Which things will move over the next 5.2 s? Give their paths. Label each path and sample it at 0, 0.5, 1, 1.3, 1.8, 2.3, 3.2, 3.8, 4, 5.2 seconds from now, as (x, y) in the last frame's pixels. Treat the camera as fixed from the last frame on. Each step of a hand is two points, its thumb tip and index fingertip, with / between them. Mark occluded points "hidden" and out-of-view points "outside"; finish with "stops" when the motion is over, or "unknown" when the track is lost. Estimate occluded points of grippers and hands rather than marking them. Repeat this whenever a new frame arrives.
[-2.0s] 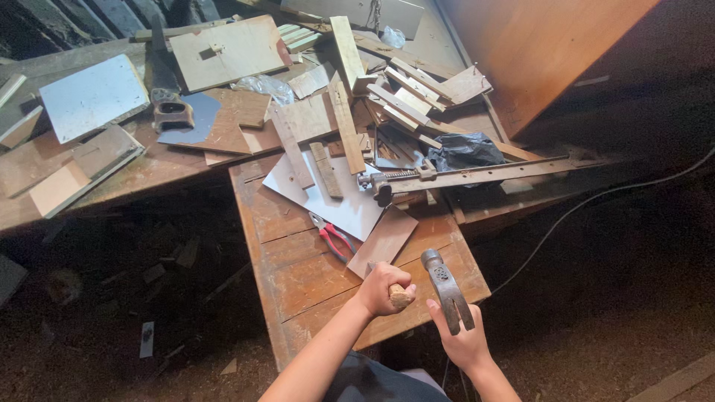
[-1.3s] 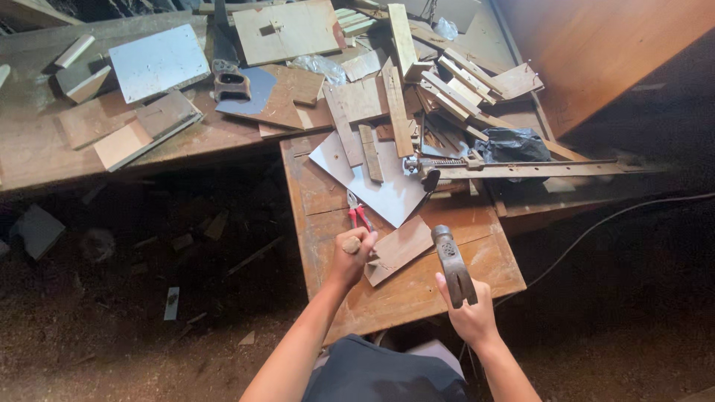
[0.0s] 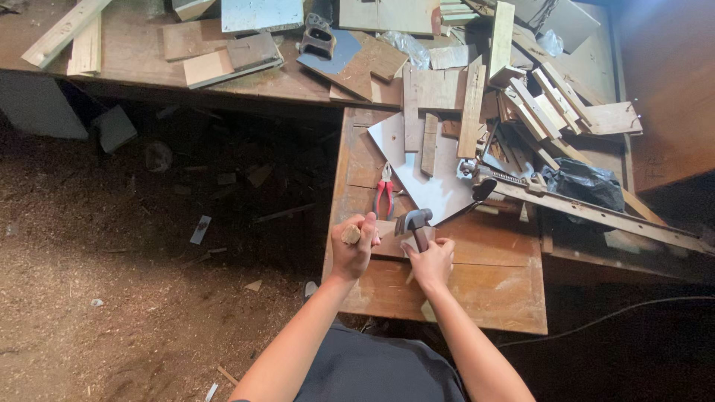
claw hammer: (418, 229) (424, 230) (424, 229) (426, 227) (425, 227) (432, 222) (427, 223) (417, 226) (411, 223) (398, 233)
wooden-handled chisel: (354, 234) (344, 229) (344, 232) (346, 231) (361, 216) (365, 215) (356, 218) (353, 223) (340, 224) (338, 244)
small rectangular brown wooden board: (400, 240) (391, 243) (391, 243) (391, 243) (391, 243) (391, 243) (391, 243) (391, 243) (391, 243) (380, 238)
left hand: (372, 216)/(372, 240) (361, 210)/(363, 231) (360, 212)/(361, 234) (367, 214)/(364, 236) (381, 204)/(376, 222) (387, 206)/(380, 223) (374, 212)/(372, 220) (375, 219)/(364, 227) (367, 220)/(351, 232) (354, 236)/(351, 248)
right hand: (403, 243)/(423, 244) (415, 239)/(421, 244) (413, 237)/(419, 247) (413, 233)/(416, 251) (404, 240)/(416, 248) (411, 236)/(421, 244) (407, 237)/(420, 246) (397, 239)/(411, 248) (389, 232)/(402, 245) (390, 256)/(411, 248)

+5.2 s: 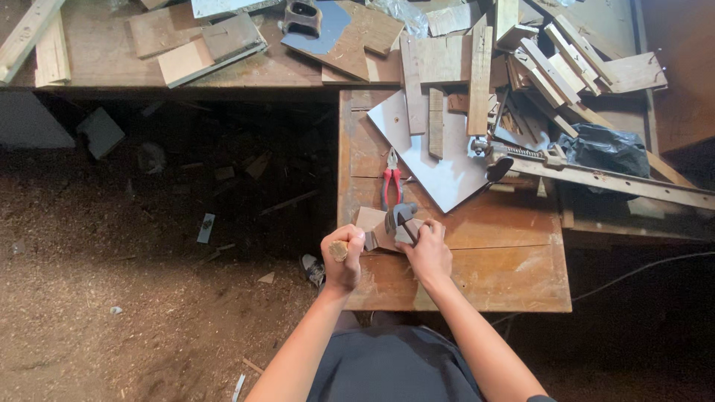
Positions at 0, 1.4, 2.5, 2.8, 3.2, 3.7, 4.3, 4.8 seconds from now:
claw hammer: (404, 223) (405, 224) (372, 297) (348, 302) (340, 303) (334, 299) (305, 309) (322, 300)
wooden-handled chisel: (344, 248) (345, 256) (354, 246) (333, 246) (329, 248) (337, 249) (335, 252) (338, 255)
left hand: (360, 239)/(358, 251) (359, 233)/(359, 255) (381, 254)/(368, 256) (365, 241)/(342, 253) (352, 239)/(332, 253) (361, 239)/(342, 254) stops
right hand: (399, 248)/(420, 238) (401, 233)/(410, 228) (366, 309)/(376, 290) (347, 304)/(367, 299) (339, 311)/(352, 301) (330, 306)/(348, 298) (309, 309)/(316, 291) (323, 311)/(334, 293)

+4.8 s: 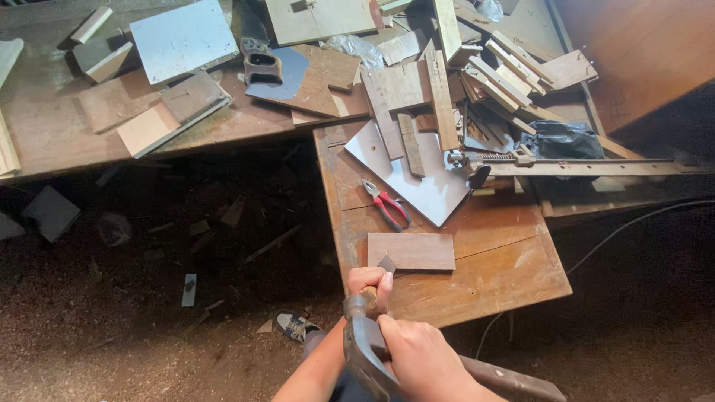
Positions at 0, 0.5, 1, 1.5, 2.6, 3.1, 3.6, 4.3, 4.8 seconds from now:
claw hammer: (375, 344) (378, 339) (379, 329) (380, 337) (468, 281) (458, 280) (440, 297) (388, 324) (377, 355)
wooden-handled chisel: (371, 291) (380, 276) (372, 275) (370, 280) (367, 253) (368, 257) (375, 277) (377, 277) (375, 283)
left hand: (387, 273)/(374, 288) (396, 256)/(386, 275) (388, 259)/(378, 277) (390, 262)/(382, 279) (391, 236)/(379, 256) (388, 242)/(374, 260) (392, 258)/(385, 274) (395, 262)/(382, 280) (392, 264)/(383, 280)
right hand: (379, 355)/(385, 333) (380, 344)/(390, 329) (381, 343)/(390, 328) (378, 340)/(388, 327) (444, 272)/(446, 283) (437, 275)/(442, 282) (429, 306)/(433, 291) (382, 341)/(398, 331) (377, 347)/(388, 334)

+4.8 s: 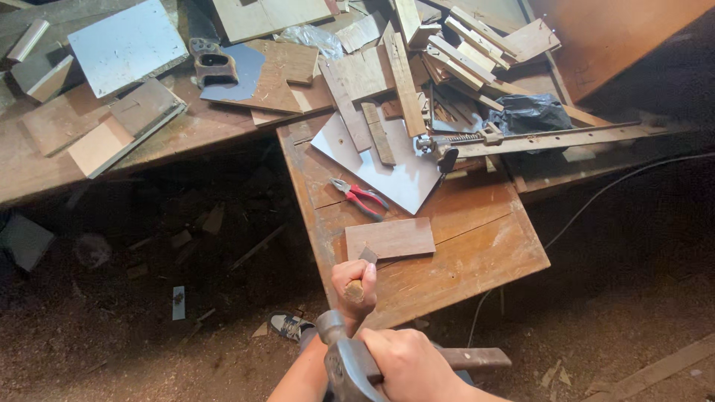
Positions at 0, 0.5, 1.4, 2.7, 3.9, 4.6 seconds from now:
claw hammer: (360, 363) (356, 336) (374, 343) (346, 339) (402, 240) (400, 249)
wooden-handled chisel: (356, 286) (359, 284) (349, 276) (356, 281) (327, 294) (347, 297)
left hand: (372, 266)/(364, 282) (378, 261)/(365, 280) (368, 261)/(357, 276) (373, 268)/(363, 279) (342, 272)/(336, 288) (366, 282)/(356, 294)
right hand: (359, 354)/(370, 340) (354, 340)/(371, 329) (362, 349)/(375, 327) (348, 350)/(362, 332) (389, 249)/(402, 239) (395, 265)/(411, 252)

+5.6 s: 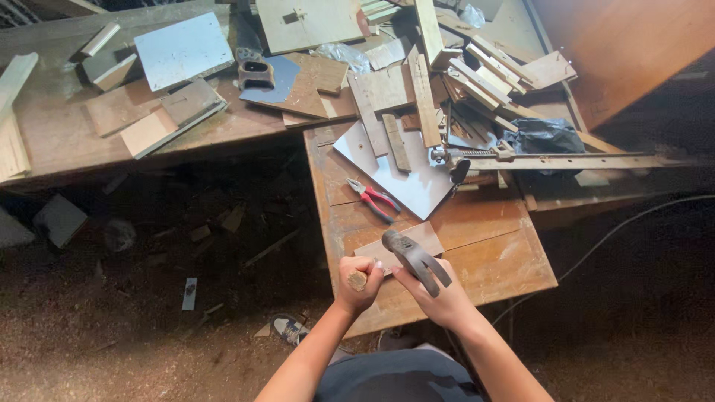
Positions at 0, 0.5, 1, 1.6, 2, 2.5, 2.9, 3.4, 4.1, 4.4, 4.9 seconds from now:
claw hammer: (416, 264) (439, 250) (425, 274) (361, 314) (367, 310) (368, 331) (385, 317) (449, 268) (441, 255) (441, 252) (376, 277)
wooden-handled chisel: (359, 279) (358, 280) (364, 276) (367, 277) (373, 271) (363, 274) (355, 265) (361, 242) (375, 247) (391, 241) (377, 247)
left hand: (381, 262)/(367, 279) (379, 268)/(370, 283) (387, 261)/(374, 276) (392, 263)/(377, 279) (391, 261)/(377, 277) (384, 260)/(370, 276) (377, 253)/(365, 268) (382, 237)/(370, 248) (396, 241)/(382, 251) (409, 232)/(396, 243) (385, 245)/(369, 254)
right hand: (395, 269)/(401, 265) (417, 263)/(425, 277) (407, 280)/(412, 280) (363, 340)/(374, 316) (367, 342)/(379, 323) (364, 342)/(378, 324) (380, 329)/(388, 319) (430, 266)/(434, 267) (421, 263)/(429, 260) (423, 259)/(430, 259) (378, 291)/(389, 280)

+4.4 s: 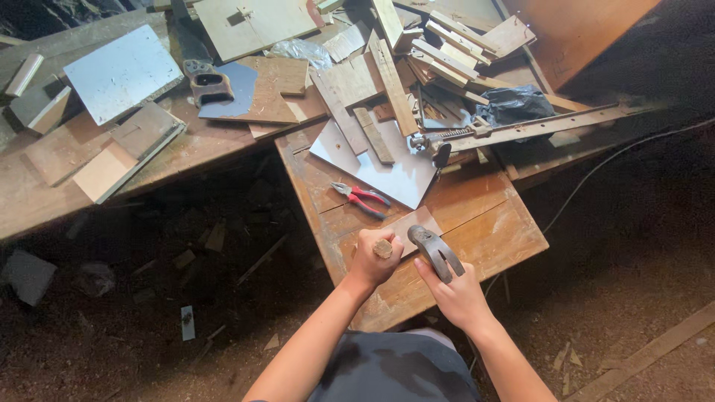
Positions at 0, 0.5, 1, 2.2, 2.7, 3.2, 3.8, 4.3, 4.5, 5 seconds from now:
claw hammer: (435, 254) (376, 299) (354, 298) (347, 302) (392, 218) (378, 306) (367, 304) (358, 308) (356, 315) (359, 323)
wooden-handled chisel: (382, 249) (367, 257) (357, 262) (357, 265) (357, 263) (358, 259) (360, 261) (352, 263) (351, 267) (347, 270)
left hand: (398, 238)/(387, 250) (375, 253)/(361, 265) (382, 249)/(366, 267) (380, 250)/(366, 266) (378, 247)/(368, 262) (380, 247)/(368, 264) (372, 253)/(369, 262) (364, 257)/(358, 259) (367, 260)/(362, 258) (365, 258)/(362, 270)
right hand: (419, 265)/(424, 262) (381, 313)/(391, 300) (373, 326)/(369, 292) (366, 323)/(368, 311) (385, 246)/(384, 246) (395, 331)/(412, 323) (382, 337)/(397, 326) (376, 343)/(392, 330) (381, 339)/(397, 328) (375, 331)/(388, 320)

